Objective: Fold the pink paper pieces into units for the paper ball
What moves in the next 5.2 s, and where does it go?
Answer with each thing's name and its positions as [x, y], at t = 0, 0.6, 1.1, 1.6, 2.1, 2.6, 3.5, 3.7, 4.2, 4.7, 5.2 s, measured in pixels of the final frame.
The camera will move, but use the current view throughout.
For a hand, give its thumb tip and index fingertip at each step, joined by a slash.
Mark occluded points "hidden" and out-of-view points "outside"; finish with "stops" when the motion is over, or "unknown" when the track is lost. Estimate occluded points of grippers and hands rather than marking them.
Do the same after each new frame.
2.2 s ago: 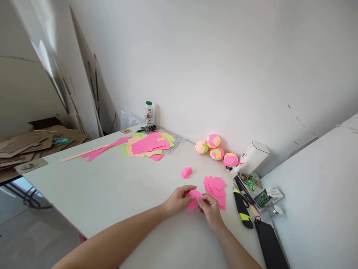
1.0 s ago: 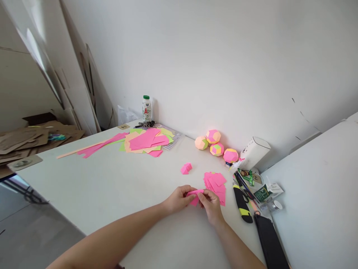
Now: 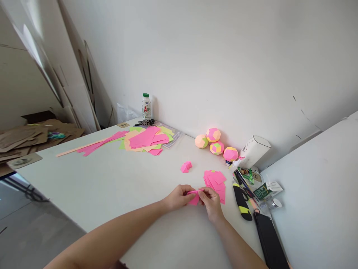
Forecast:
left hand: [197, 194]/[196, 199] [197, 194]/[196, 199] [197, 195]/[196, 201] [196, 192]/[194, 195] [196, 191]/[195, 193] [196, 191]/[193, 193] [193, 194]/[191, 196] [192, 192]/[191, 194] [194, 194]/[193, 196] [192, 188]/[188, 191] [194, 195]/[192, 197]
right hand: [199, 191]/[199, 191] [200, 191]/[200, 193] [205, 188]/[201, 191] [201, 190]/[200, 193] [198, 192]/[195, 193] [198, 192]/[195, 194] [196, 193]/[194, 197] [197, 192]/[195, 196] [197, 193]/[196, 197] [206, 188]/[205, 193] [197, 193]/[198, 199]

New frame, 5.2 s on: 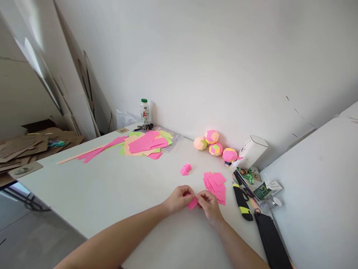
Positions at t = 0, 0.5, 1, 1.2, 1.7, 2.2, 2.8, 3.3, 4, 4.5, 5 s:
small pink paper square: [193, 203] [195, 202] [194, 196] [195, 196] [195, 198] [193, 191] [194, 190] [194, 194] [194, 195] stops
left hand: [194, 197]/[192, 198] [196, 193]/[192, 196] [195, 189]/[191, 192] [195, 189]/[193, 191] [195, 192]/[195, 189] [194, 191]/[193, 181] [196, 193]/[191, 191] [194, 195]/[193, 191] [196, 194]/[198, 190] [196, 193]/[197, 197] [197, 194]/[194, 200]
right hand: [197, 195]/[198, 201] [200, 194]/[201, 199] [206, 188]/[204, 194] [202, 190]/[202, 195] [200, 191]/[201, 197] [196, 195]/[198, 200] [197, 194]/[199, 196] [196, 196]/[199, 201] [198, 193]/[200, 200] [199, 193]/[202, 194] [199, 193]/[199, 193]

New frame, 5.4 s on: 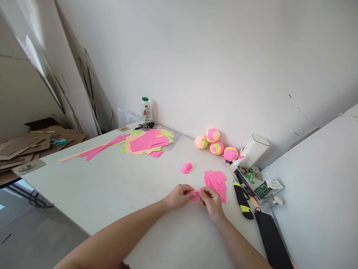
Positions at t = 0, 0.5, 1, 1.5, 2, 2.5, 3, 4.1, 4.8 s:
left hand: [197, 193]/[195, 198] [197, 193]/[193, 200] [197, 194]/[191, 200] [197, 193]/[192, 199] [197, 193]/[193, 199] [196, 192]/[194, 195] [196, 190]/[192, 193] [194, 188]/[192, 192] [194, 188]/[191, 190]
right hand: [200, 191]/[200, 191] [200, 191]/[200, 193] [200, 192]/[201, 194] [206, 187]/[202, 192] [200, 191]/[200, 192] stops

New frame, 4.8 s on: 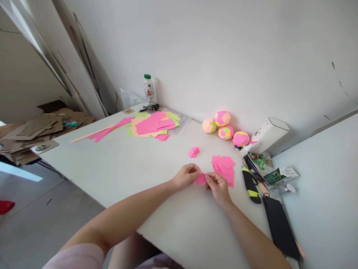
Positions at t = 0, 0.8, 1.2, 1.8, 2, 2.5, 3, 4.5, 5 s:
left hand: [203, 172]/[199, 174] [203, 176]/[202, 179] [202, 177]/[201, 179] [201, 173]/[200, 174] [204, 179]/[202, 181] [203, 173]/[199, 177] [203, 179]/[201, 181] [205, 174]/[202, 173] [204, 180]/[205, 177]
right hand: [206, 177]/[205, 176] [205, 177]/[203, 178] [204, 178]/[203, 179] [207, 177]/[206, 179] [205, 179]/[204, 182] [215, 173]/[215, 178] [207, 178]/[206, 183] [207, 177]/[206, 178] [207, 177]/[211, 186]

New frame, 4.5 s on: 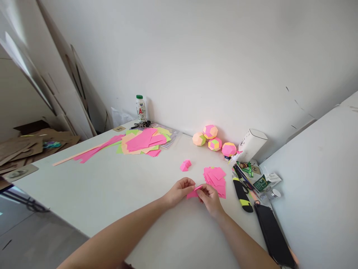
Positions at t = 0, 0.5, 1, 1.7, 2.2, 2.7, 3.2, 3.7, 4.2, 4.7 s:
left hand: [196, 186]/[194, 186] [195, 192]/[196, 189] [195, 191]/[198, 188] [196, 190]/[200, 188] [197, 189]/[200, 190] [196, 190]/[201, 189] [196, 189]/[200, 191] [197, 189]/[199, 192] stops
right hand: [198, 189]/[197, 191] [198, 189]/[202, 198] [196, 193]/[198, 196] [198, 190]/[199, 193] [199, 189]/[200, 188] [199, 188]/[199, 188] [198, 189]/[199, 190] [199, 188]/[199, 191] [199, 188]/[198, 189] [198, 189]/[195, 188]

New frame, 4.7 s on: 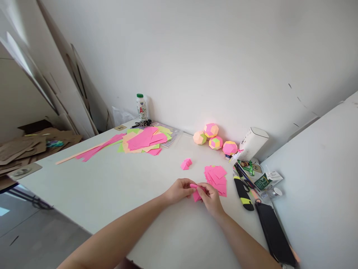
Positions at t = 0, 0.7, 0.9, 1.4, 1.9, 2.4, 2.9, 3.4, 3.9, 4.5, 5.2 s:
left hand: [197, 189]/[197, 189] [196, 186]/[195, 188] [196, 186]/[194, 188] [196, 185]/[194, 188] [192, 183]/[190, 187] [195, 186]/[194, 188] [196, 188]/[194, 190] [194, 189]/[192, 191] [191, 184]/[189, 186] [193, 190]/[192, 191] [189, 178]/[188, 182]
right hand: [198, 188]/[196, 187] [198, 189]/[195, 189] [198, 189]/[195, 190] [198, 188]/[195, 191] [198, 188]/[196, 190] [198, 188]/[196, 191] [196, 189]/[195, 192] [199, 191]/[199, 196] [201, 188]/[200, 190] [198, 192]/[199, 196] [201, 190]/[203, 194]

